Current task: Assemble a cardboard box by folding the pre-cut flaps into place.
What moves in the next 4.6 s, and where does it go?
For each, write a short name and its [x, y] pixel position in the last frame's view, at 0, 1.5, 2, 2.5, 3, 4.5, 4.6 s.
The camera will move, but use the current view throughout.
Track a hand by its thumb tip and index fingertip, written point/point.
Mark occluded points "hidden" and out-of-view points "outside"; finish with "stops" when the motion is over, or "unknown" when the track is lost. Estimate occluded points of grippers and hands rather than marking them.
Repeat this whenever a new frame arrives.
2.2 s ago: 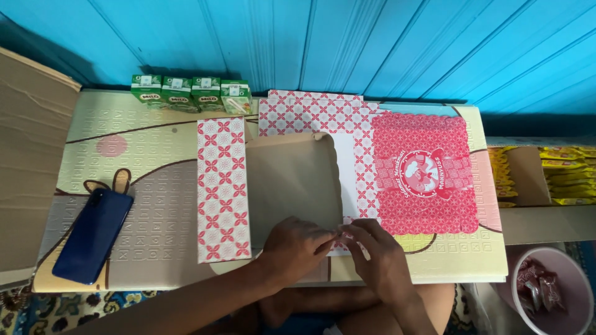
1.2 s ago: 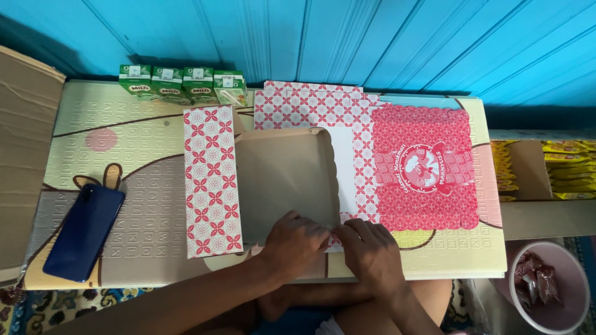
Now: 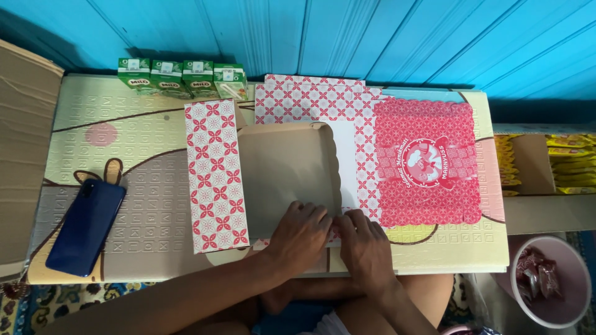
left hand: [325, 227]/[322, 231] [257, 211]/[225, 156] [257, 208]/[224, 153] [257, 205]/[226, 152] stops
right hand: [349, 227]/[338, 229] [263, 254]/[267, 214] [279, 268]/[295, 220] [293, 260]/[308, 211] [280, 159]/[283, 116] [322, 223]/[332, 168] [316, 216]/[341, 159]

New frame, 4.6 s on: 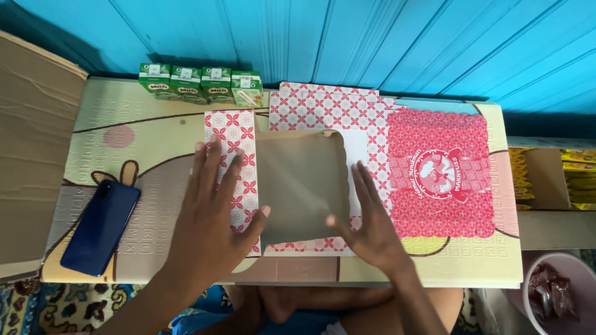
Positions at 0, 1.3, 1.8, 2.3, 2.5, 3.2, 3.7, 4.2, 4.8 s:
pink patterned cardboard box: [282, 184] [278, 183] [279, 184] [280, 184] [288, 189] [377, 180] [363, 182] [357, 181] [358, 179]
left hand: [265, 209]/[243, 157] [268, 210]/[246, 156] [267, 211]/[245, 156] [266, 211]/[240, 156] [273, 219]/[243, 155] [297, 228]/[268, 178] [306, 191]/[281, 145] [301, 163]/[291, 133] [301, 160]/[299, 141]
right hand: [325, 222]/[351, 166] [302, 195]/[330, 149] [302, 194]/[332, 149] [339, 224]/[349, 213] [357, 218]/[359, 211] [491, 133]/[476, 120] [423, 159]/[461, 121] [410, 164]/[419, 156] [409, 160]/[412, 155]

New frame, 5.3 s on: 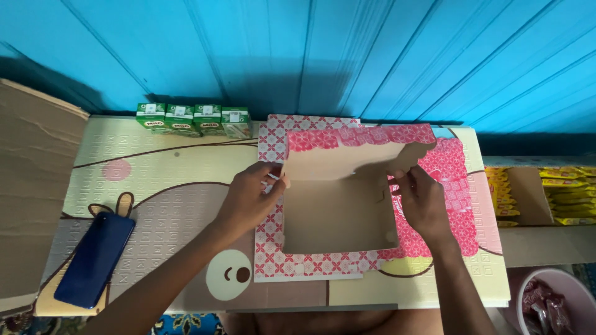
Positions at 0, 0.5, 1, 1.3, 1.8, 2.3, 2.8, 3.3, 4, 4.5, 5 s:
left hand: [286, 182]/[284, 169] [293, 164]/[304, 145] [281, 157]/[324, 150] [299, 174]/[290, 129] [287, 185]/[282, 172] [285, 179]/[283, 169] [288, 179]/[282, 173] [285, 175]/[279, 170] [283, 175]/[278, 171] [281, 173]/[278, 170] [278, 181]/[280, 169]
right hand: [401, 169]/[395, 172] [400, 171]/[412, 153] [421, 150]/[380, 144] [404, 158]/[423, 119] [394, 173]/[393, 178] [400, 167]/[393, 168] [395, 167]/[393, 171] [385, 179]/[385, 175] [380, 176]/[388, 175] [379, 175]/[391, 177] [369, 168]/[386, 177]

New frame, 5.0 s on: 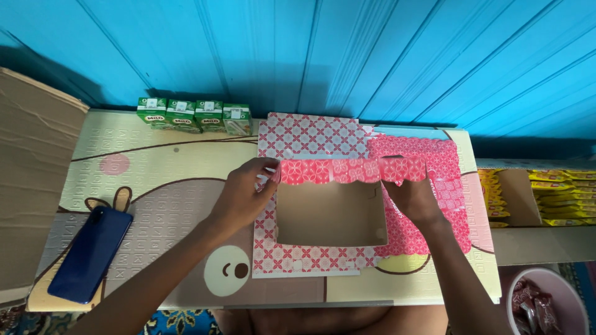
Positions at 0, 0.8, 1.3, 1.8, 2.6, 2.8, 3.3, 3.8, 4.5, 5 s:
left hand: [279, 177]/[280, 165] [272, 181]/[282, 161] [271, 186]/[285, 166] [271, 192]/[284, 168] [272, 226]/[267, 227] [280, 228]/[272, 230] [285, 232]/[275, 231] [283, 237]/[277, 235] [284, 241]/[278, 237] [285, 242]/[277, 237]
right hand: [368, 166]/[384, 176] [375, 173]/[376, 168] [375, 188]/[371, 170] [388, 195]/[375, 168] [398, 221]/[386, 226] [387, 226]/[386, 225] [387, 228]/[386, 223] [385, 232]/[385, 224] [388, 234]/[387, 223] [388, 235]/[388, 225]

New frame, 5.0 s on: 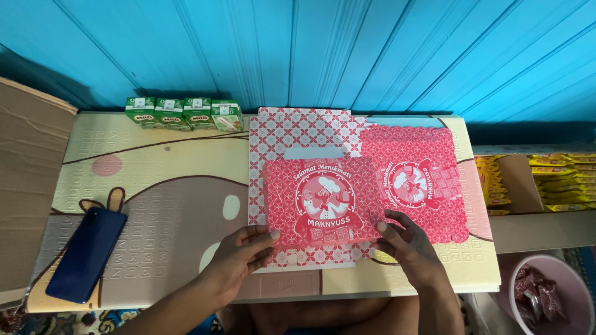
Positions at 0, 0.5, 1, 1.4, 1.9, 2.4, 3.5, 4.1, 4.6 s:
pink patterned cardboard box: [325, 201] [325, 201] [324, 200] [323, 201] [322, 201] [320, 199] [319, 197] [445, 219] [473, 263]
left hand: [276, 236]/[270, 231] [277, 237]/[270, 230] [278, 237]/[270, 231] [277, 237]/[268, 232] [276, 236]/[265, 231] [276, 235]/[260, 216] [299, 239]/[282, 184] [400, 225]/[374, 162] [435, 275]/[415, 220]
right hand: [381, 225]/[382, 215] [380, 226]/[381, 215] [376, 225]/[378, 214] [374, 226]/[377, 213] [373, 227]/[375, 214] [365, 225]/[373, 214] [324, 238]/[350, 189] [428, 259]/[490, 222] outside/[556, 285]

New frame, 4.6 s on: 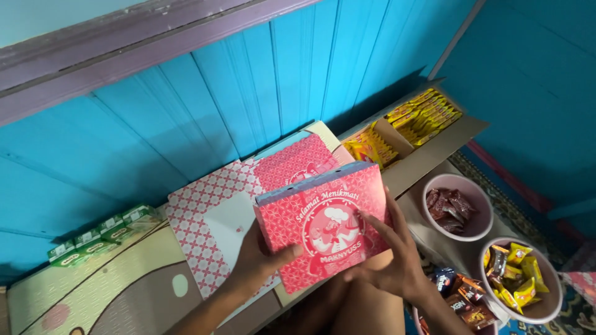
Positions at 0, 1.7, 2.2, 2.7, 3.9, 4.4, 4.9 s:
pink patterned cardboard box: [326, 226] [323, 207] [290, 212] [245, 234] outside outside outside
right hand: [348, 275]/[367, 213] [368, 212]/[360, 193] [335, 208]/[328, 188] [287, 222]/[278, 202] [227, 293]/[203, 285] outside outside

